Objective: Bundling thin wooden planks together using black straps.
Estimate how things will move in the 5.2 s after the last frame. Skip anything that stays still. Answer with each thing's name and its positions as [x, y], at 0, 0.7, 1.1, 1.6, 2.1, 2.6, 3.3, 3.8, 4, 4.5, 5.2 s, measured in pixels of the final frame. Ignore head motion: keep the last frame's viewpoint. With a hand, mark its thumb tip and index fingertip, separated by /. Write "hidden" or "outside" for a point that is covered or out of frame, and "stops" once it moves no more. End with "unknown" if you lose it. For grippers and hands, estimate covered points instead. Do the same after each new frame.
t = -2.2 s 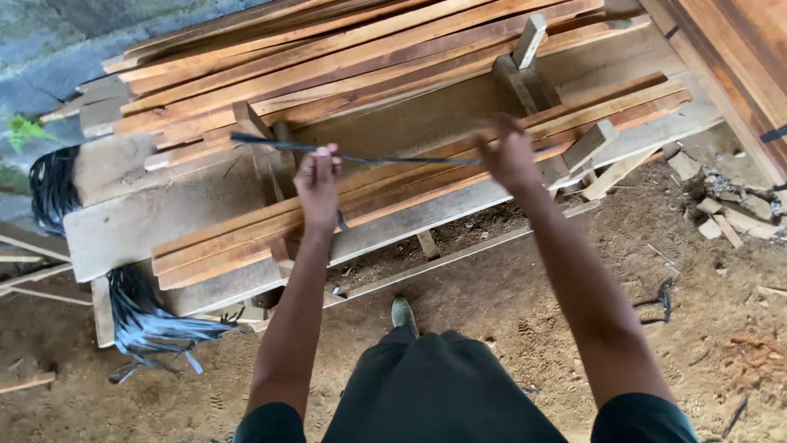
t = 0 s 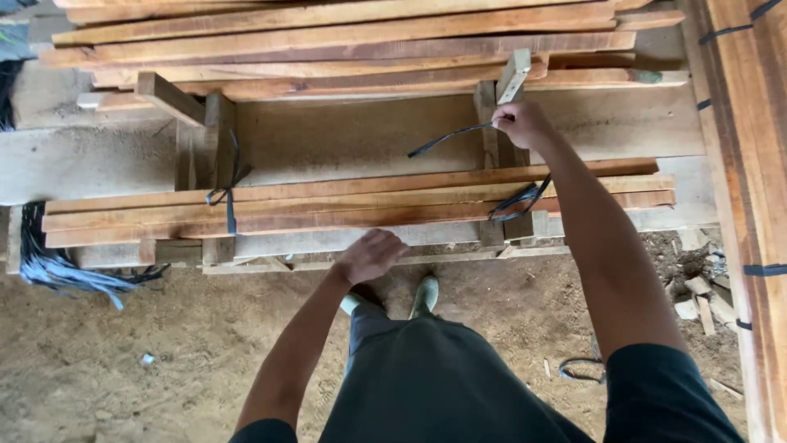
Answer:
black strap: [531, 194] [488, 196] [498, 197] [462, 241] [456, 209] [453, 218] [438, 198] [446, 193] [446, 194] [450, 201] [446, 195]
left hand: [399, 246]/[402, 244] [418, 233]/[424, 221] [436, 227]/[438, 222] [454, 279]/[457, 276] [436, 293]/[433, 294] [453, 299]/[453, 295] [435, 172]/[445, 164] [448, 163]/[432, 158] [453, 164]/[442, 163] [455, 169]/[449, 162] [440, 163]/[443, 176]
right hand: [495, 124]/[493, 121] [459, 159]/[453, 162] [473, 156]/[473, 156] [470, 192]/[477, 195] [457, 253]/[459, 247] [450, 247]/[453, 253] [461, 148]/[456, 130] [455, 155]/[456, 144] [458, 155]/[455, 146] [461, 154]/[453, 149] [459, 158]/[469, 171]

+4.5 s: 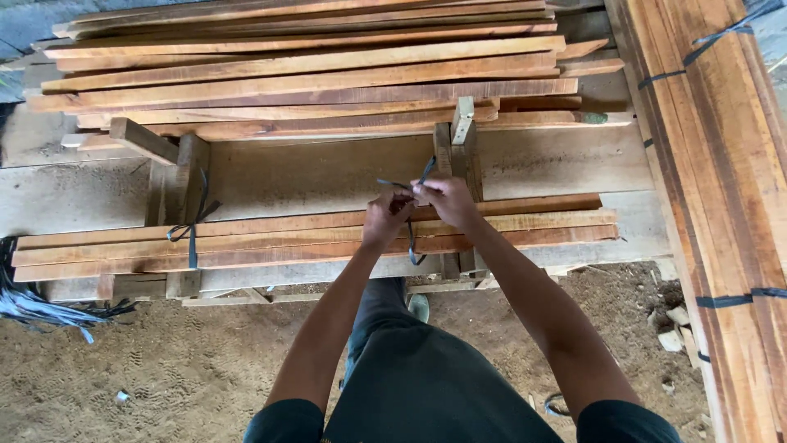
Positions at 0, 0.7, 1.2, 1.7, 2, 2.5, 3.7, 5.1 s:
left hand: [415, 202]/[410, 195] [402, 196]/[405, 207] [395, 181]/[400, 201] [402, 192]/[406, 202] [401, 194]/[405, 199] [403, 195]/[406, 205] [407, 192]/[404, 197] [410, 183]/[410, 192]
right hand: [418, 188]/[411, 184] [413, 193]/[423, 205] [411, 193]/[407, 191] [414, 187]/[414, 195] [418, 184]/[417, 184] [427, 175]/[428, 177] [425, 173]/[423, 183] [411, 166]/[415, 173]

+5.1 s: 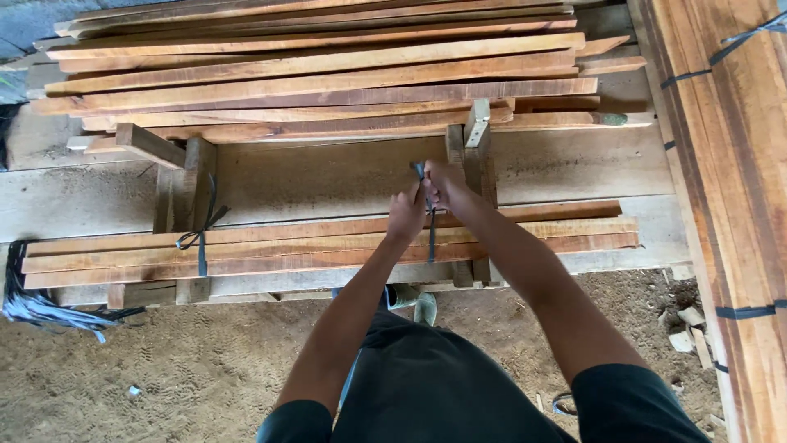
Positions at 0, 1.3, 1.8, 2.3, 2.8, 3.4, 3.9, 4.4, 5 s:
black strap: [432, 229] [421, 215] [424, 228] [425, 239] [427, 233] [425, 238] [427, 239] [420, 228] [418, 235]
left hand: [427, 189]/[427, 199] [420, 213]/[423, 238] [410, 220]/[422, 226] [414, 217]/[425, 236] [416, 223]/[424, 241] [409, 222]/[419, 242] [414, 204]/[420, 229] [408, 206]/[415, 226] [412, 207]/[412, 224]
right hand: [428, 171]/[432, 178] [406, 166]/[411, 180] [426, 168]/[424, 183] [443, 171]/[444, 177] [416, 167]/[418, 184] [425, 180]/[425, 190] [454, 163]/[457, 182] [400, 167]/[408, 179] [408, 160]/[413, 170]

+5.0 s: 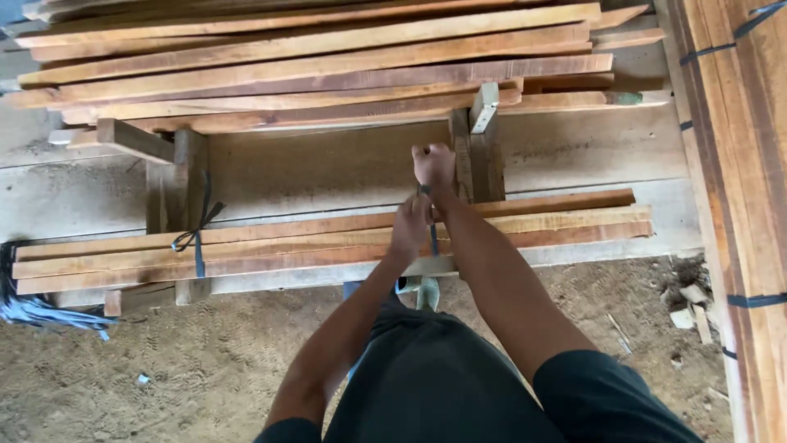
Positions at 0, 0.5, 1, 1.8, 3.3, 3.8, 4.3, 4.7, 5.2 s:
bundle of thin wooden planks: [338, 242] [335, 246] [338, 242] [334, 252] [349, 262] stops
left hand: [428, 203]/[428, 222] [412, 209]/[419, 230] [425, 207]/[427, 231] [407, 209]/[411, 235] [413, 182]/[418, 193] [417, 189]/[420, 200] [433, 211]/[434, 216] [433, 208]/[431, 210] [445, 207]/[444, 206]
right hand: [418, 150]/[424, 160] [410, 154]/[418, 169] [404, 167]/[417, 174] [409, 158]/[419, 173] [454, 215]/[454, 214] [447, 232]/[438, 227] [448, 229]/[443, 232] [452, 229]/[451, 236] [472, 211]/[471, 221]

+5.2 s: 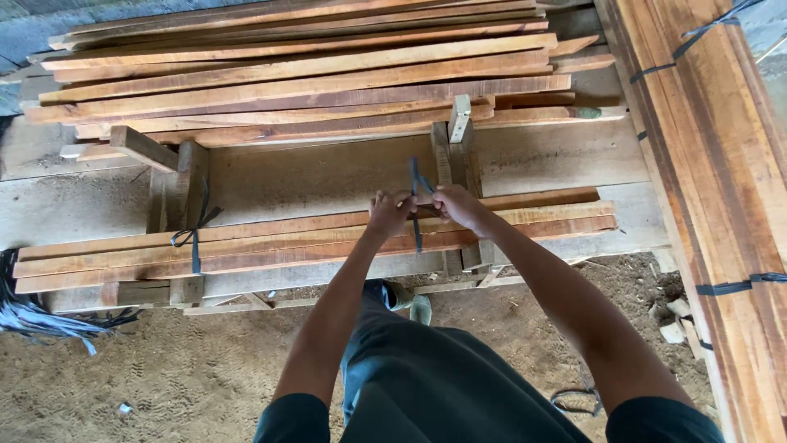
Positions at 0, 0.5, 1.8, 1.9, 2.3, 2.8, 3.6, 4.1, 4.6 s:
left hand: [414, 196]/[415, 199] [417, 207]/[413, 198] [416, 205]/[406, 205] [415, 206]/[404, 206] [407, 215]/[402, 204] [408, 211]/[393, 209] [403, 212]/[400, 209] stops
right hand: [436, 196]/[436, 206] [408, 168]/[406, 178] [415, 207]/[412, 203] [415, 207]/[413, 204] [412, 207]/[416, 207] [410, 206]/[422, 212] [406, 206]/[416, 217] [403, 201]/[417, 215] [410, 199]/[417, 201]

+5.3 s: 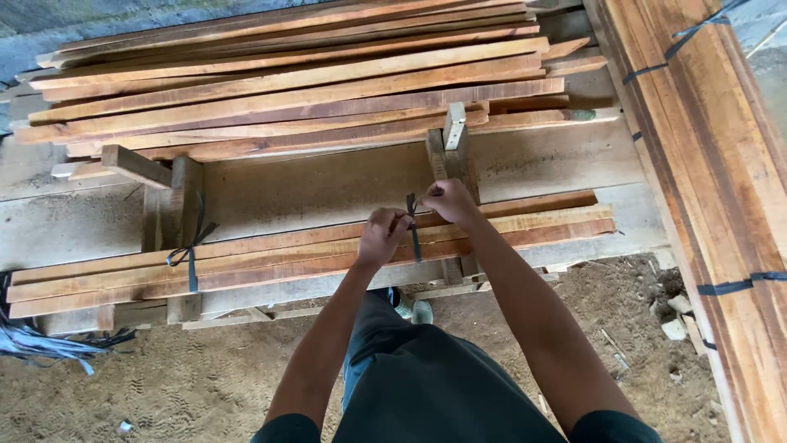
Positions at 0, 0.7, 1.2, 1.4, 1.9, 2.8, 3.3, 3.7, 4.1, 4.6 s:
black strap: [414, 231] [413, 231] [410, 228] [412, 229] [412, 230] [419, 245] [424, 255] [411, 242] [392, 222] [398, 220]
bundle of thin wooden planks: [323, 253] [323, 253] [325, 248] [327, 249] [326, 252] [318, 255] [310, 263] [302, 269] [284, 278] [288, 273]
left hand: [407, 220]/[405, 220] [407, 213]/[406, 219] [402, 212]/[403, 222] [404, 218]/[403, 225] [387, 216]/[386, 215] [348, 220]/[342, 234] [350, 230]/[345, 233] [314, 257]/[298, 231] [256, 286]/[226, 244] [256, 284]/[232, 244]
right hand: [424, 199]/[428, 202] [408, 180]/[408, 189] [416, 176]/[414, 180] [410, 186]/[410, 195] [425, 166]/[421, 175] [402, 207]/[409, 220] [406, 204]/[415, 208] [394, 229]/[408, 216] [377, 265]/[394, 221] [389, 269]/[397, 218]

